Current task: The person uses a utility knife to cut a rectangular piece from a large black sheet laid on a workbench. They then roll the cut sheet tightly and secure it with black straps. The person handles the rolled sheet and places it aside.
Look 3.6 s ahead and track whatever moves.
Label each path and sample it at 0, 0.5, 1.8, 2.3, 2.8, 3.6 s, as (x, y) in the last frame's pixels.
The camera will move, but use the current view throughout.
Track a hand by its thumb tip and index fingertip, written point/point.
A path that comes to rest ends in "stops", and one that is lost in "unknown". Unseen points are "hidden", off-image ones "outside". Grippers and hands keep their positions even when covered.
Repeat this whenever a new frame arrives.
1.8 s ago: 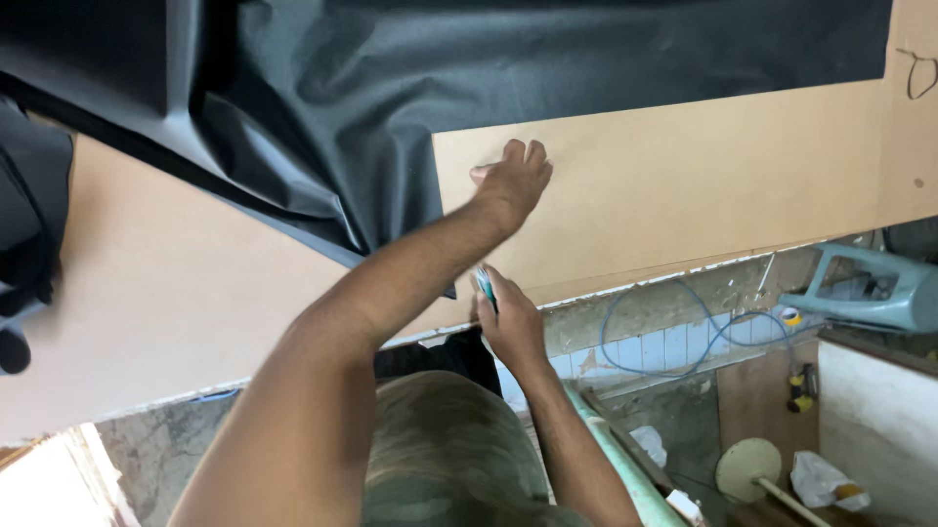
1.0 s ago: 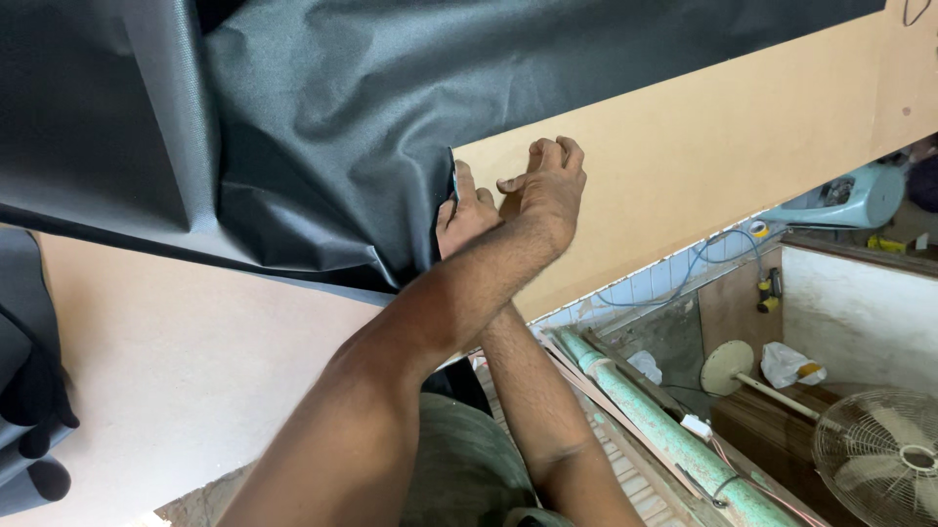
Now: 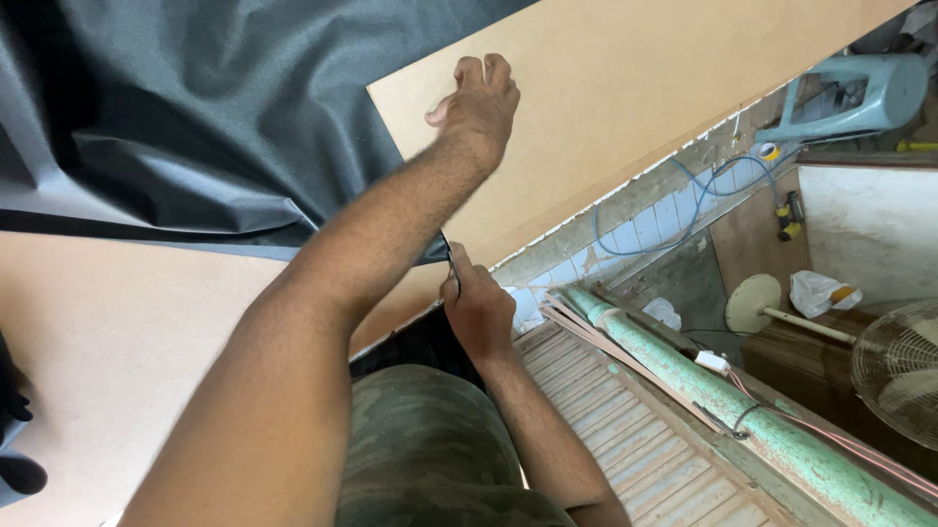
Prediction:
teal utility knife: (454, 277) (479, 290) outside stops
rectangular tan template board: (623, 100) (609, 95) (591, 119) (659, 114) (808, 85) (670, 113)
rectangular black sheet piece: hidden hidden hidden (899, 10) outside (791, 94)
left hand: (430, 132)/(495, 82) (471, 129)/(511, 66) unknown
right hand: (452, 277)/(455, 241) (474, 294)/(475, 261) (844, 32)/(850, 34) (899, 36)/(878, 37) outside (886, 55)/(891, 48)

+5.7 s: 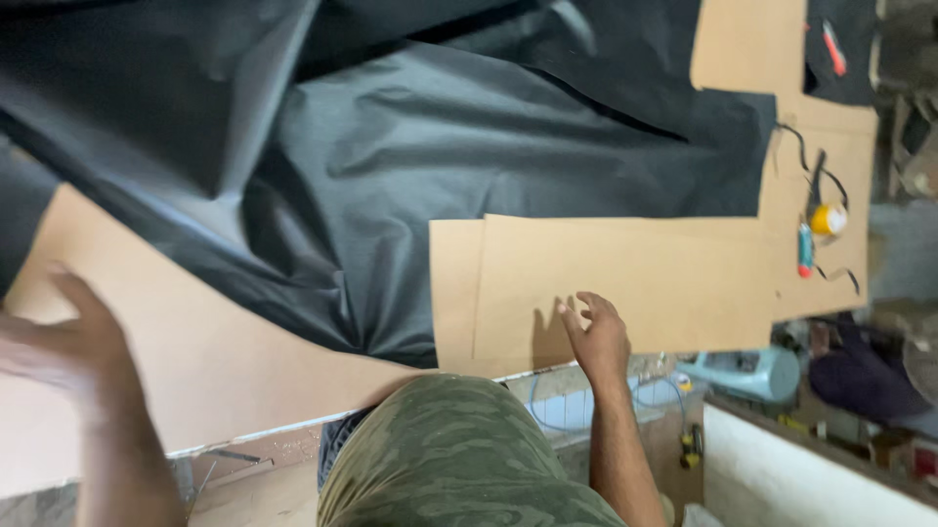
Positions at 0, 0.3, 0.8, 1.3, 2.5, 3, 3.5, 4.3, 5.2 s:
rectangular tan template board: (627, 287) (625, 293) (615, 297) (612, 294) (539, 170) (539, 170) (539, 170) (539, 170) (587, 246)
large black sheet: (366, 139) (366, 139) (366, 139) (366, 139) (427, 51) (392, 48) (347, 78) (502, 69) (269, 205)
right hand: (563, 311)/(580, 299) (613, 333)/(631, 327) (760, 309)/(779, 314) (732, 303)/(750, 306) (738, 202)/(753, 200) (742, 202)/(753, 198) (740, 290)/(752, 284) (722, 320)/(747, 301) (718, 303)/(749, 283)

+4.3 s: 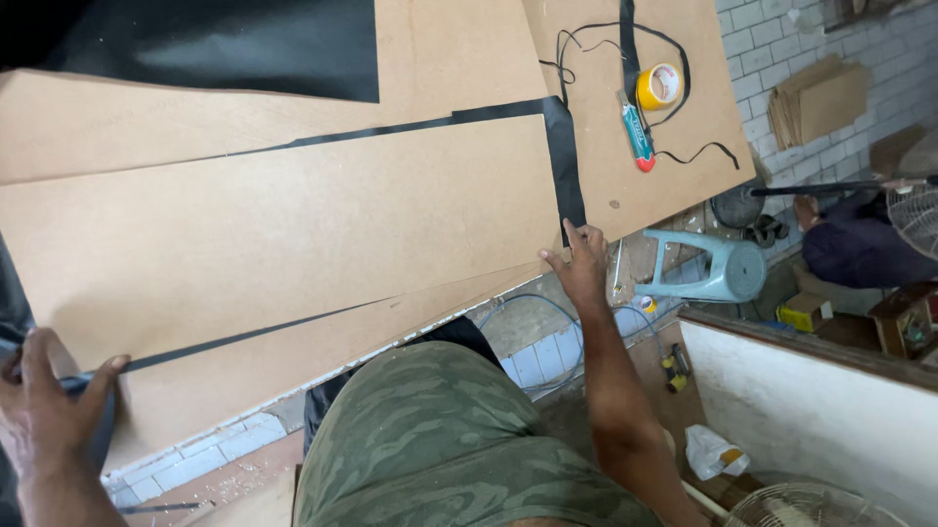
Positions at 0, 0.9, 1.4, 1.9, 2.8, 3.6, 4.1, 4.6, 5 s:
rectangular tan template board: (293, 234) (348, 218) (319, 229) (241, 280) (270, 262) (266, 264) (270, 263) (291, 247) (302, 235)
large black sheet: (147, 37) outside outside (83, 51) (189, 33) (189, 33) (189, 33) outside outside
left hand: (134, 366)/(40, 342) (1, 275)/outside outside unknown
right hand: (543, 254)/(567, 222) (542, 232)/(578, 196) (520, 233)/(541, 212) (495, 256)/(521, 217) (520, 248)/(525, 225) (520, 255)/(525, 237) (521, 253)/(526, 235) (515, 244)/(523, 234) (508, 246)/(518, 235)

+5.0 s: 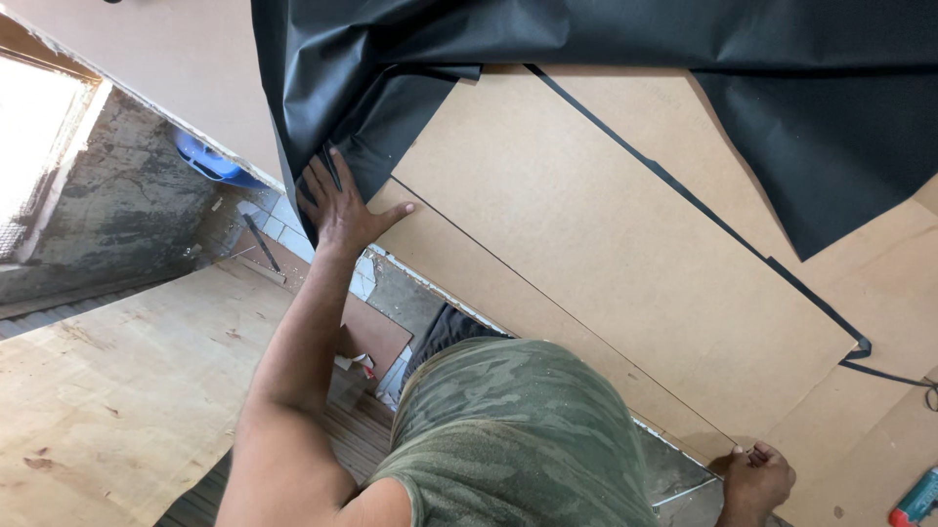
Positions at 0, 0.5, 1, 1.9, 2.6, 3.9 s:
teal utility knife: (917, 501) (917, 501) (917, 501) (917, 501) (876, 476) (813, 362)
rectangular tan template board: (616, 256) (618, 250) (621, 249) (647, 271) (697, 302) (682, 294)
large black sheet: (410, 41) (874, 215) stops
left hand: (417, 211)/(335, 145) (405, 187)/(399, 163) (405, 187)/(400, 164) (618, 314)/(646, 278) (759, 397)/(831, 344) (764, 397)/(832, 344)
right hand: (738, 439)/(756, 442) (740, 444)/(757, 445) (739, 442)/(756, 444) (818, 474)/(845, 484) (896, 481)/(908, 477) (832, 375)/(858, 353)

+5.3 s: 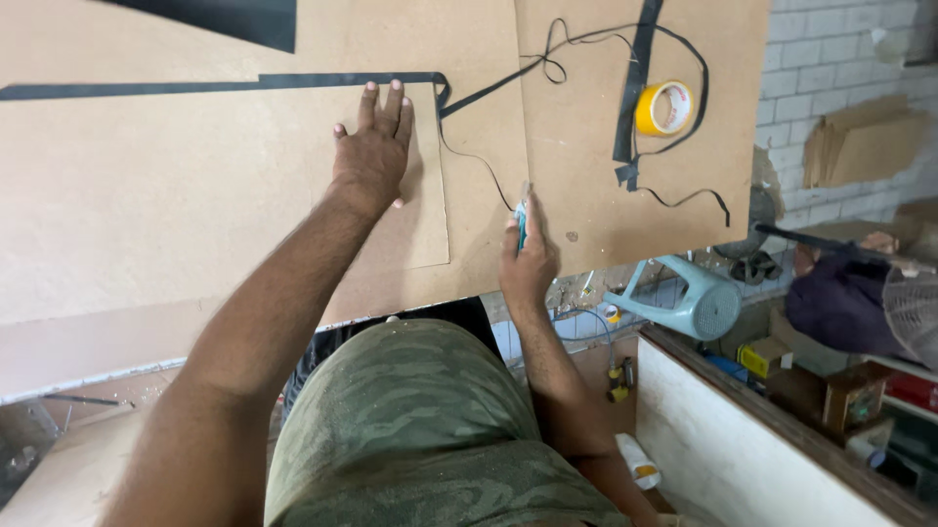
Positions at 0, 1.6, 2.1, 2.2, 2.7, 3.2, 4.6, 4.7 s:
teal utility knife: (520, 224) (496, 116) (219, 173) (108, 174) outside outside (21, 103) (20, 101)
rectangular tan template board: (205, 202) (185, 231) (223, 216) (223, 216) (223, 216) (201, 214) outside outside
large black sheet: (234, 18) (234, 18) (234, 18) outside outside outside stops
left hand: (395, 210)/(405, 101) (400, 145)/(395, 91) outside outside outside outside (10, 199)/outside (173, 204)/(57, 153)
right hand: (499, 226)/(518, 191) (501, 102)/(496, 93) (252, 166)/(252, 155) (154, 170)/(159, 155) outside outside (80, 105)/(41, 97) (72, 104)/(27, 95)

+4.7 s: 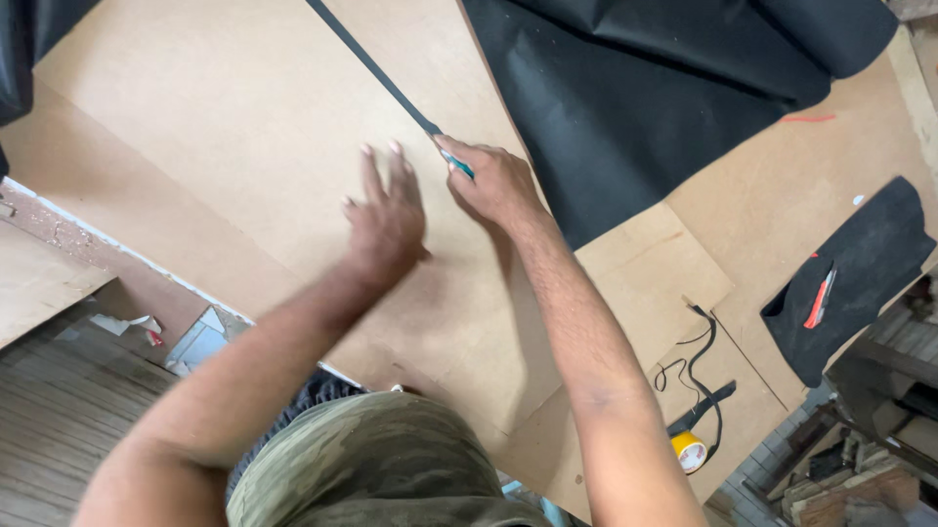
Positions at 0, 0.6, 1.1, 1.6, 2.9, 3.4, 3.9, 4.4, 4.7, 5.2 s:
teal utility knife: (459, 165) (548, 261) (645, 372) (716, 368) (241, 393) (139, 2) outside outside outside hidden
rectangular tan template board: (300, 176) (392, 244) (464, 266) (446, 257) (378, 233) (333, 180) (305, 133) (303, 138) (297, 144) (267, 157)
left hand: (422, 256)/(404, 168) (490, 321)/(481, 235) (491, 323)/(484, 235) (493, 326)/(488, 237) (218, 73)/(294, 77) (242, 50)/(348, 103) (189, 25)/(328, 95) (193, 42)/(327, 99) (188, 43)/(325, 100) (211, 11)/(330, 106)
right hand: (454, 167)/(436, 135) (546, 263)/(532, 235) (643, 374)/(635, 348) (712, 355)/(723, 360) (228, 389)/(259, 377) (68, 0)/(123, 4) outside outside outside (48, 40)/(80, 53)

